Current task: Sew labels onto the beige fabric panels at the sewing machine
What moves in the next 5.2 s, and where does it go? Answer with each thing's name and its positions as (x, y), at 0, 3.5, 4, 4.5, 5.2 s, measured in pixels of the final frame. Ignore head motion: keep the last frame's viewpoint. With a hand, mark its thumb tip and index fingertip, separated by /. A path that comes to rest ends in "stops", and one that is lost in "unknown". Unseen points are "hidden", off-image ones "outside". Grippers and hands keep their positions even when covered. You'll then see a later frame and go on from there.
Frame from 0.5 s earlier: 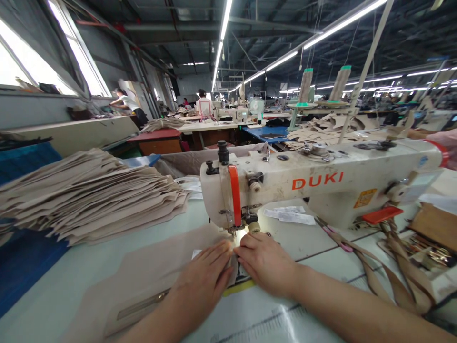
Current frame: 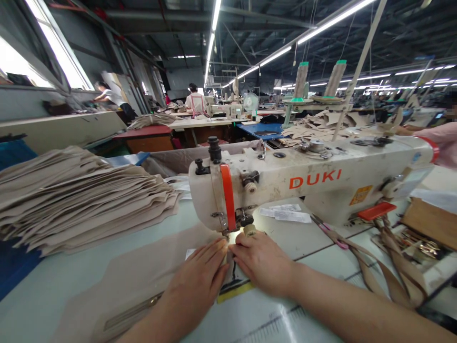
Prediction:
beige fabric panel with zipper: hidden hidden hidden outside (130, 327)

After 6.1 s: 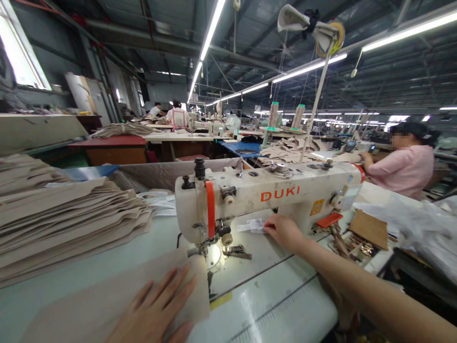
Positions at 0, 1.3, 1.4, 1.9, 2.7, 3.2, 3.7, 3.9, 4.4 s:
beige fabric panel with zipper: (118, 305) outside outside outside outside outside outside (87, 341) (97, 322)
small white label: (261, 225) (172, 298) (174, 294) (193, 297) (146, 298) (144, 299) (145, 302) (152, 292) (159, 276)
left hand: (184, 321)/(196, 282) (156, 308)/(171, 304) (159, 302)/(172, 296) (179, 298)/(194, 302) (181, 300)/(197, 297) (172, 307)/(198, 295) (179, 319)/(199, 293) (185, 307)/(201, 285) (193, 286)/(207, 268)
right hand: (265, 228)/(265, 233) outside outside outside outside (204, 330)/(198, 331) (208, 295)/(205, 297) (208, 288)/(208, 292) (212, 277)/(210, 278)

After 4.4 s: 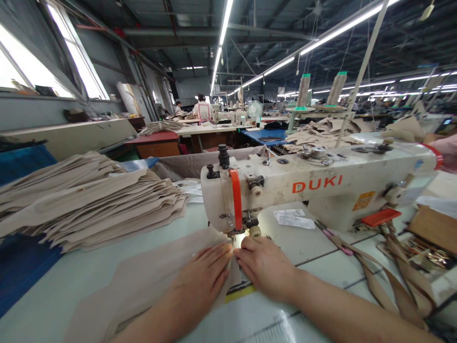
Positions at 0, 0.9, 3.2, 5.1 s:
beige fabric panel with zipper: (150, 286) (156, 275) hidden hidden
left hand: (223, 268)/(236, 253) (226, 259)/(234, 247) unknown
right hand: (241, 262)/(238, 263) (240, 260)/(241, 262) (242, 290)/(234, 285) (305, 222)/(303, 227)

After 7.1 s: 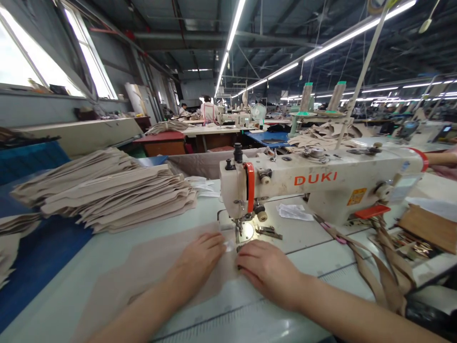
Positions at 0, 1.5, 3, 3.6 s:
beige fabric panel with zipper: (157, 279) (162, 268) (172, 261) (179, 255)
small white label: (227, 247) (233, 250) (206, 242) (208, 235)
left hand: (217, 248)/(227, 248) (217, 254)/(231, 254) (233, 255)/(238, 241) (236, 249)/(241, 237)
right hand: (240, 270)/(236, 271) (238, 283)/(232, 282) (244, 247)/(245, 250) (245, 243)/(245, 244)

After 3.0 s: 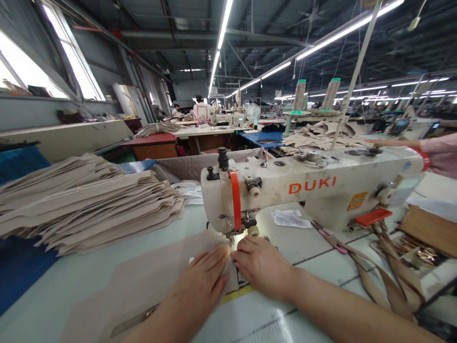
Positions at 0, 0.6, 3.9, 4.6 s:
beige fabric panel with zipper: (150, 289) (159, 280) hidden hidden
right hand: (236, 264)/(237, 266) (238, 258)/(237, 259) (234, 285)/(228, 287) (234, 280)/(237, 285)

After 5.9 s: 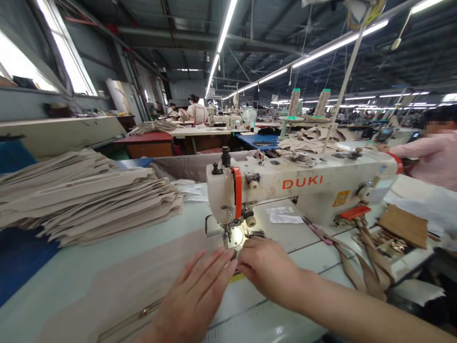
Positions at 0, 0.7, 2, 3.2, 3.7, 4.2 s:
beige fabric panel with zipper: (143, 291) (136, 297) (147, 282) (143, 290) (149, 278) (156, 278)
small white label: (235, 255) (215, 256) (184, 256) (184, 259) (191, 251) (195, 251)
left hand: (216, 282)/(233, 263) (199, 263)/(211, 269) (209, 260)/(224, 259) (213, 274)/(224, 256) (220, 261)/(228, 246) (222, 265)/(233, 250)
right hand: (242, 265)/(245, 271) (227, 291)/(222, 293) (228, 293)/(222, 289) (227, 268)/(227, 263) (233, 256)/(233, 257) (236, 252)/(235, 255)

